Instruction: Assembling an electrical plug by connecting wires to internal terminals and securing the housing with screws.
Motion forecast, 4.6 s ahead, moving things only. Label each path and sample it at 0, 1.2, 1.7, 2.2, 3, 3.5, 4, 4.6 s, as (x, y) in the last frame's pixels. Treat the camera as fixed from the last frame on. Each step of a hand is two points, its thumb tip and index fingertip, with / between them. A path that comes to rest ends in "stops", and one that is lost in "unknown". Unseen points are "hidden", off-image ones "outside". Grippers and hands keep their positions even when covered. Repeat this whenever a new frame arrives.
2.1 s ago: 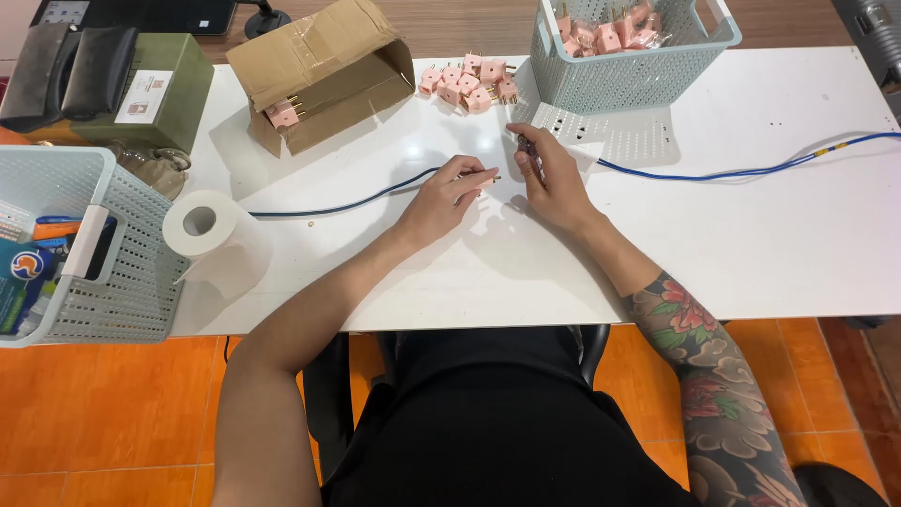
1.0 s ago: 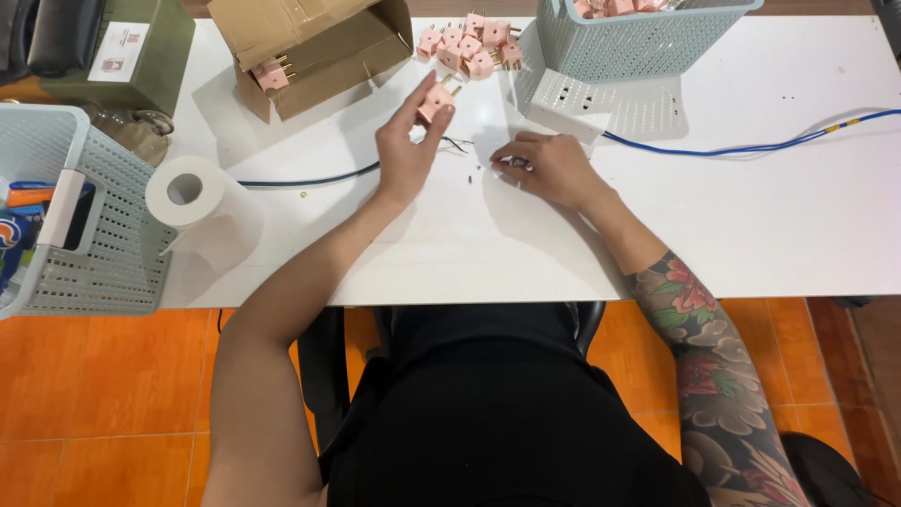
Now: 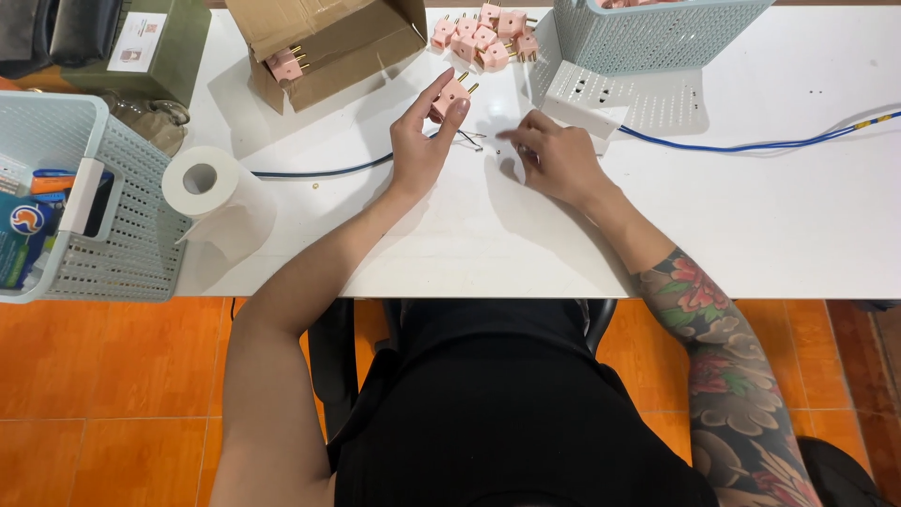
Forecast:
pink plug base half: (450, 99) (478, 133) (487, 159) stops
clear-handled tester screwdriver: (524, 149) (528, 143) (534, 125) (525, 133) stops
left hand: (462, 104)/(452, 74) (493, 146)/(490, 115) (492, 171)/(493, 141) (495, 174)/(494, 146) (495, 172)/(494, 146) (496, 170)/(494, 153) stops
right hand: (517, 154)/(500, 139) (529, 146)/(512, 133) (530, 127)/(521, 109) (511, 136)/(504, 110) (513, 136)/(506, 110) (518, 135)/(513, 101) (516, 136)/(511, 106) (515, 138)/(508, 109)

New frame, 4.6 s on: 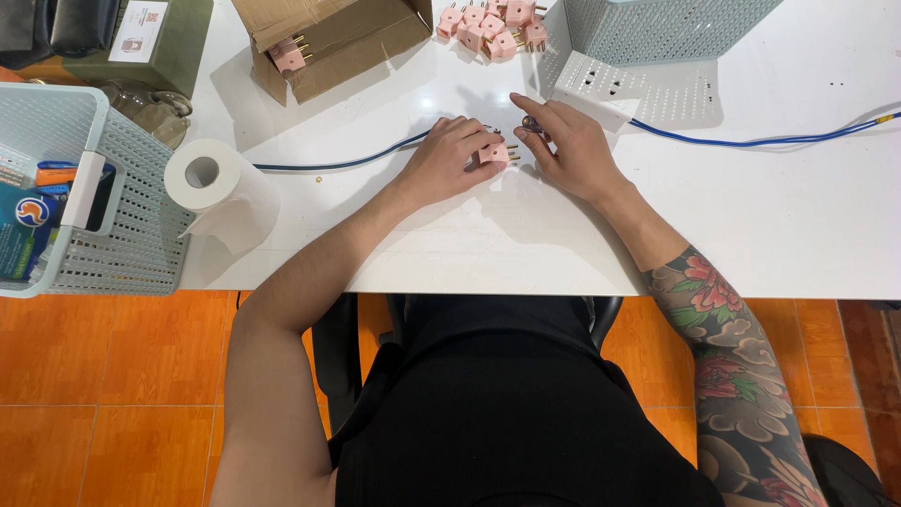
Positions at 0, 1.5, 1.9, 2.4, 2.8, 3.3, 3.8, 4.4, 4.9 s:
pink plug cover half: hidden hidden hidden hidden hidden (495, 132) (501, 135) (527, 113) (532, 119)
clear-handled tester screwdriver: (532, 124) (530, 127) (529, 128) (542, 110) (540, 115) (534, 136) (532, 140) (557, 116) (561, 118)
left hand: (500, 162)/(500, 147) (501, 164)/(499, 145) (501, 163)/(502, 137) (501, 161)/(501, 141) (502, 156)/(503, 134) (500, 149)/(502, 111) (495, 143)/(505, 114) (492, 133)/(499, 106) (494, 136)/(503, 116)
right hand: (521, 130)/(515, 100) (518, 135)/(510, 104) (517, 135)/(510, 103) (533, 117)/(527, 94) (525, 122)/(524, 99) (505, 145)/(508, 116) (507, 144)/(514, 128) (544, 115)/(558, 131) (556, 120)/(571, 138)

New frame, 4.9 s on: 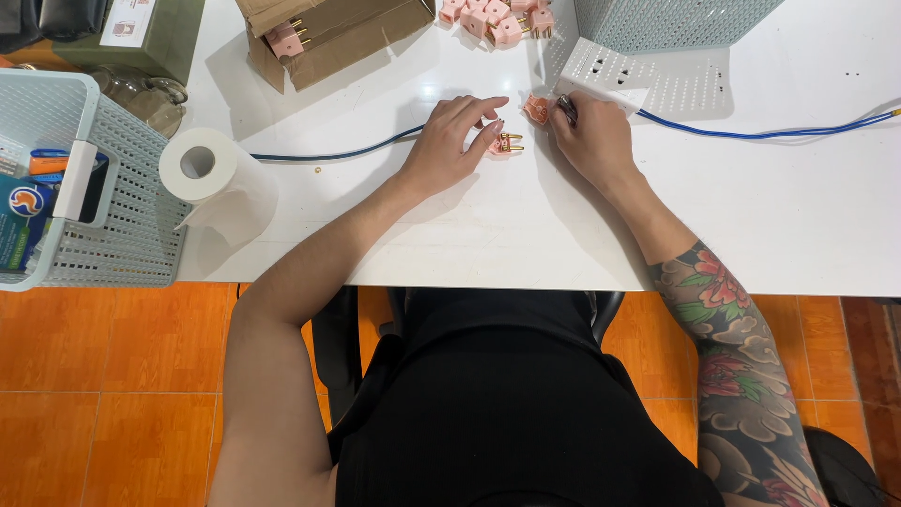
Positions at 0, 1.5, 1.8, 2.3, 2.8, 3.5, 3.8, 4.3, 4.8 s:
left hand: (497, 126)/(506, 105) (507, 142)/(508, 109) (508, 143)/(508, 112) (510, 148)/(507, 114) (511, 150)/(508, 111) (511, 155)/(507, 110) (510, 158)/(508, 111) (506, 154)/(500, 107) (506, 156)/(501, 128)
right hand: (560, 110)/(576, 129) (552, 109)/(568, 126) (552, 111)/(566, 124) (548, 111)/(563, 122) (548, 114)/(559, 119) (549, 113)/(554, 114) (549, 113)/(555, 114) (549, 104)/(562, 98) (555, 104)/(552, 96)

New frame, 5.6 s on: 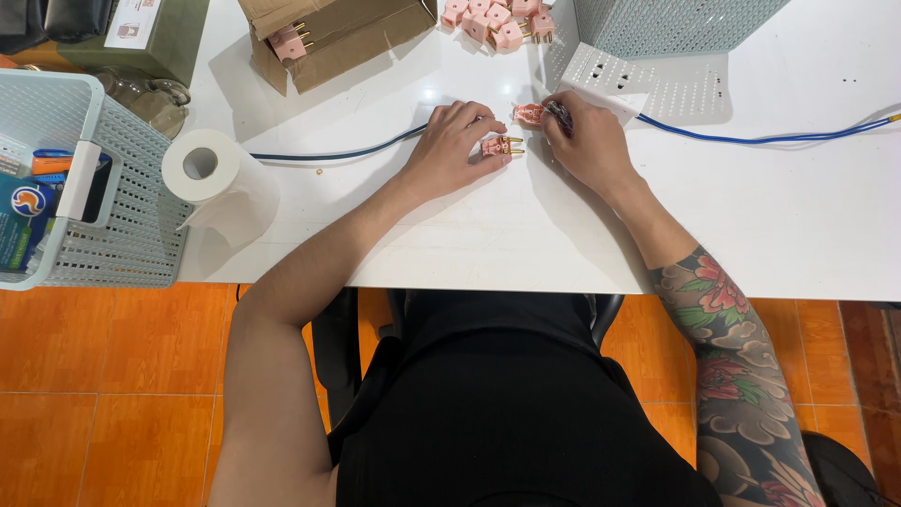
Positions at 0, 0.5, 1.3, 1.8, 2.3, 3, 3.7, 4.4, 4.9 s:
clear-handled tester screwdriver: (559, 114) (558, 115) (558, 116) (558, 116) (559, 103) (574, 86) (549, 99) (538, 90) (538, 90)
right hand: (550, 116)/(550, 110) (550, 117)/(549, 109) (547, 118)/(557, 116) (548, 118)/(556, 118) (540, 106)/(544, 103) (571, 95)/(577, 93) (565, 119)/(560, 99) (502, 138)/(507, 132) (501, 143)/(513, 136)

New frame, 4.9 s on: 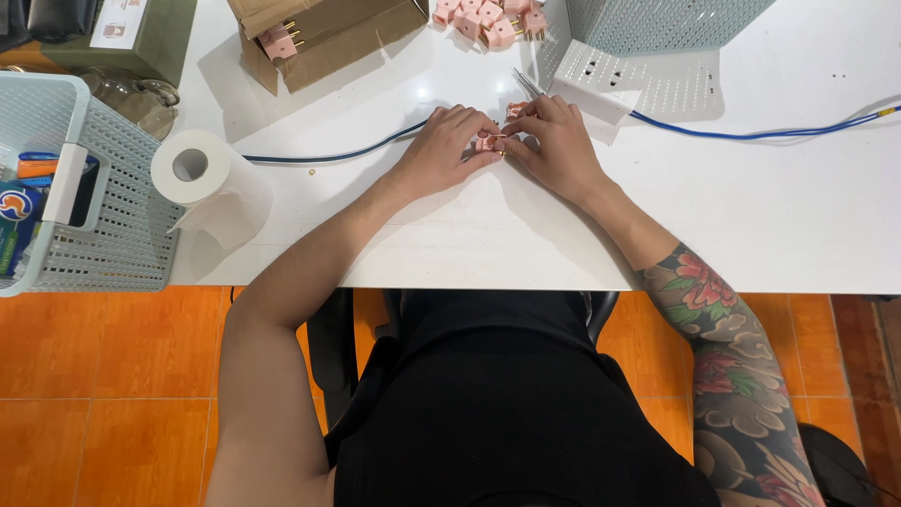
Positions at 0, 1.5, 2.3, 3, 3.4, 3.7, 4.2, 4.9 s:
pink plug cover half: (517, 110) (517, 110) (517, 110) (517, 110) (521, 110) (525, 110) (529, 110) (507, 157)
brass plug pin: hidden hidden hidden (509, 117) (510, 118) (513, 112) (539, 99) (525, 119)
left hand: (496, 156)/(496, 135) (487, 137)/(494, 124) (496, 142)/(498, 146) (497, 120)/(505, 118) (502, 124)/(508, 120) (512, 119)/(515, 116) (532, 114)/(531, 98) (505, 165)/(512, 156)
right hand: (496, 141)/(507, 135) (519, 146)/(514, 141) (524, 146)/(522, 143) (524, 127)/(522, 121) (519, 123)/(519, 122) (521, 117)/(519, 115) (544, 98)/(543, 96) (528, 117)/(527, 112)

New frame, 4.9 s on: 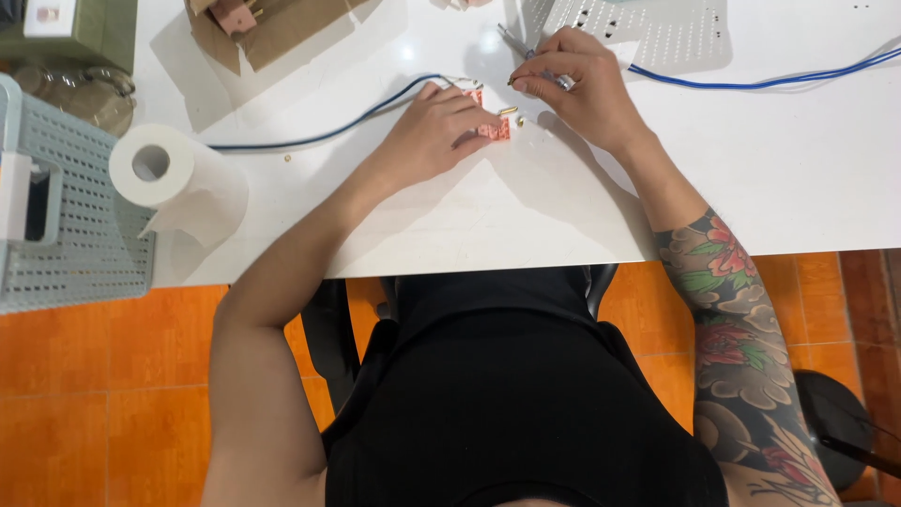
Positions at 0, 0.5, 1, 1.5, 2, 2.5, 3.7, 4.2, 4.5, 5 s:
pink plug cover half: (494, 128) (480, 148) (478, 145) stops
brass plug pin: (511, 85) (487, 136) (488, 135) (486, 135) (488, 132) (490, 126) (498, 131) stops
left hand: (492, 138)/(499, 127) (476, 155)/(475, 136) (478, 152)/(480, 145) (476, 152)/(477, 139) (477, 151)/(477, 140) (475, 150)/(479, 131) (444, 90)/(442, 60) (451, 95)/(458, 68) (464, 107)/(470, 95) (483, 147)/(483, 119)
right hand: (514, 83)/(513, 77) (493, 139)/(490, 136) (498, 133)/(488, 129) (492, 134)/(489, 132) (503, 133)/(493, 130) (504, 128)/(496, 123) (495, 144)/(494, 107) (516, 103)/(512, 77) (542, 83)/(537, 79) (503, 115)/(504, 104)

